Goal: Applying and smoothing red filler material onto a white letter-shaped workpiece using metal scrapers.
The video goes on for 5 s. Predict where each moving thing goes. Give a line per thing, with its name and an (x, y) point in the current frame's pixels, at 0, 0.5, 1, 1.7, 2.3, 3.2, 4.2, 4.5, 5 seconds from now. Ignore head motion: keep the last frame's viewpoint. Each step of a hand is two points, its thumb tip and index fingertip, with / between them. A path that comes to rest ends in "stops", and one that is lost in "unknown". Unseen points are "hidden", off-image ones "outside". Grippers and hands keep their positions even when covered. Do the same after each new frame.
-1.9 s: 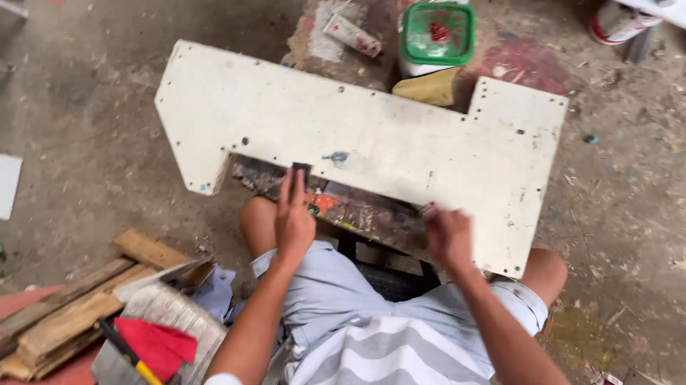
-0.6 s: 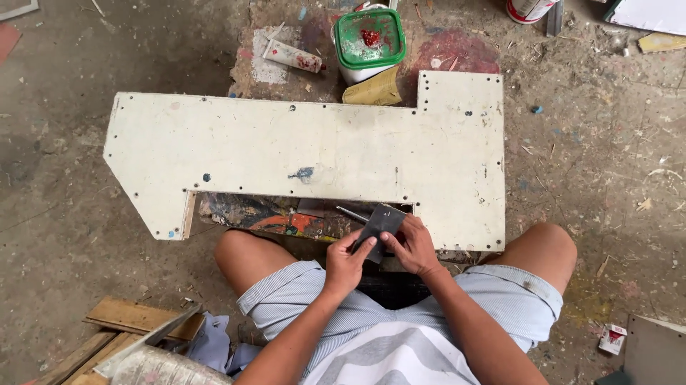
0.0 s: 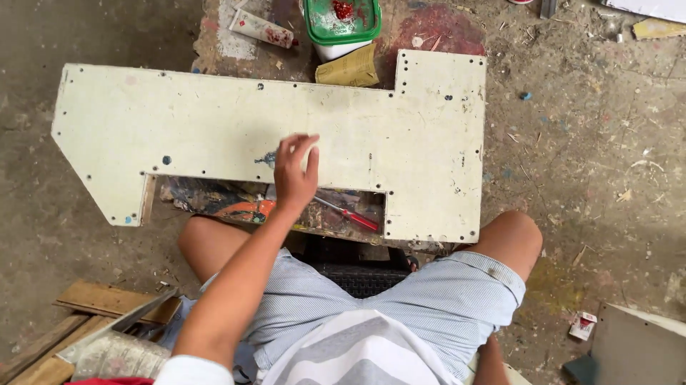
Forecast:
black rectangular scraper: (449, 237) (530, 258) (607, 278) (408, 215) (397, 202) (395, 237) (465, 247) (471, 245) (475, 166)
left hand: (315, 148)/(317, 136) (315, 133)/(310, 119) (383, 207)/(388, 199) (323, 148)/(317, 127) stops
right hand: (508, 297)/(523, 282) (502, 306)/(497, 301) (609, 282)/(625, 270) (399, 232)/(396, 204) (387, 216)/(389, 191) (385, 255)/(381, 227) (452, 263)/(462, 235) (460, 255)/(472, 233) (460, 177)/(474, 155)

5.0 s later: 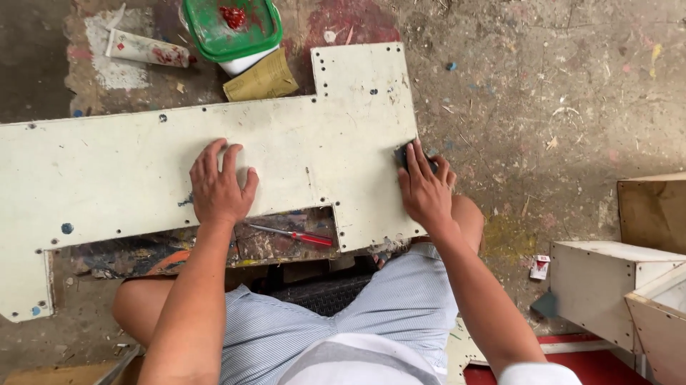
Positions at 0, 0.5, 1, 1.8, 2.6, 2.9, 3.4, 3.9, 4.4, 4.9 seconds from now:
black rectangular scraper: (413, 157) (416, 107) (391, 65) (401, 59) (314, 71) (329, 106) (335, 110) (318, 113) outside (325, 3)
right hand: (401, 172)/(410, 146) (402, 116)/(414, 93) (379, 72)/(391, 52) (388, 63)/(394, 39) (303, 80)/(305, 54) (315, 118)/(317, 92) (323, 125)/(322, 100) (309, 128)/(303, 103) (321, 10)/outside (454, 59)/(474, 51)

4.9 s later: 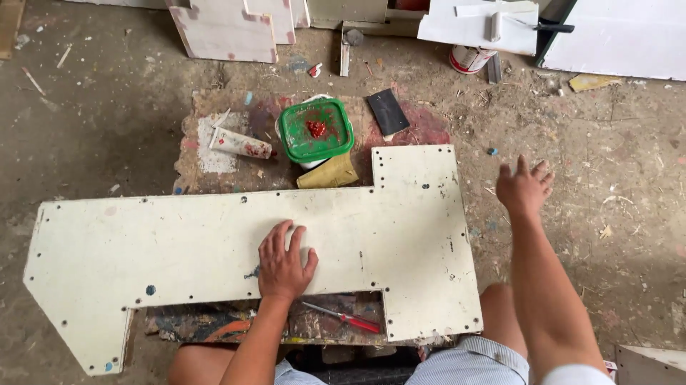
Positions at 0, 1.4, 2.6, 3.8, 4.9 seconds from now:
left hand: (309, 250)/(302, 230) (310, 254)/(303, 231) (181, 320)/(157, 293) outside (301, 275)/(300, 271)
right hand: (502, 164)/(520, 157) (423, 300)/(420, 284) (338, 351)/(328, 319) (345, 352)/(334, 317) (340, 352)/(327, 329)

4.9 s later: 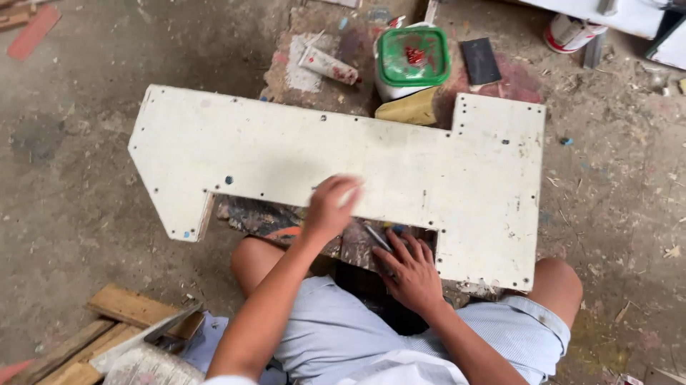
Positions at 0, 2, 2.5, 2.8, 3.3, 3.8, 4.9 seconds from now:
wide stained metal scraper: hidden hidden (386, 239) (422, 245) (470, 260) (482, 253) (429, 231)
long narrow metal scraper: hidden hidden hidden hidden (366, 264) (387, 308) (369, 274)
red-handled screwdriver: (385, 245) (369, 228) (390, 225) (390, 225) (390, 225) (390, 225) hidden
right hand: (382, 274)/(375, 248) (379, 258)/(366, 244) (406, 253)/(403, 240) (432, 266)/(447, 225) (487, 229)/(447, 219) (514, 207)/(463, 204) (408, 236)/(435, 199)

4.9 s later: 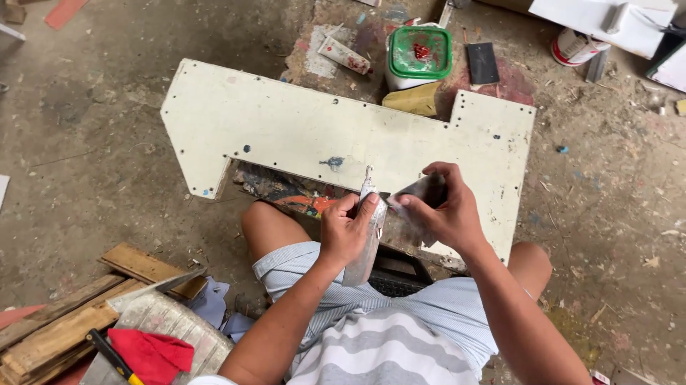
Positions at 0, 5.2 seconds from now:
wide stained metal scraper: (420, 203) outside
long narrow metal scraper: (366, 233) (641, 293)
left hand: (373, 197)/(366, 223) (321, 200)/(321, 196)
right hand: (402, 205)/(428, 177) (629, 335)/(618, 335)

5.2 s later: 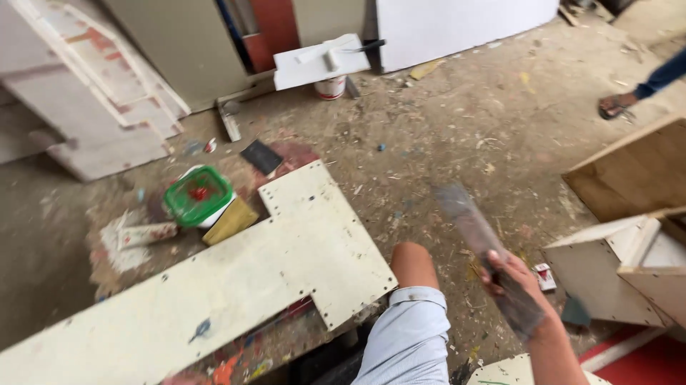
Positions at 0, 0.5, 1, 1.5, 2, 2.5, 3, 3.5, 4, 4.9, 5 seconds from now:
wide stained metal scraper: (517, 305) (376, 291) (312, 284) (328, 303) (299, 364) (325, 347) (326, 343) (299, 295) (283, 330) (271, 324) (269, 332)
long narrow metal scraper: (469, 222) (253, 298) (249, 341) (258, 366) (229, 375) (244, 354) (272, 324) (264, 331) (249, 329) (270, 369) (269, 380)
left hand: (226, 357)/(225, 352) (250, 303)/(263, 306) (239, 331)/(252, 344) (252, 341)/(259, 349) (229, 366)/outside (238, 355)/(244, 343) (259, 363)/(280, 352) (255, 367)/(271, 374) (237, 364)/(258, 376) (273, 375)/outside (273, 374)/outside
right hand: (489, 257)/(486, 261) (337, 254)/(333, 265) (331, 254)/(320, 266) (311, 275)/(314, 295) (248, 349)/(265, 365) (271, 315)/(273, 367) (268, 313)/(286, 338) (269, 288)/(268, 262) (257, 348)/(260, 328) (259, 314)/(257, 279) (255, 320)/(251, 284)

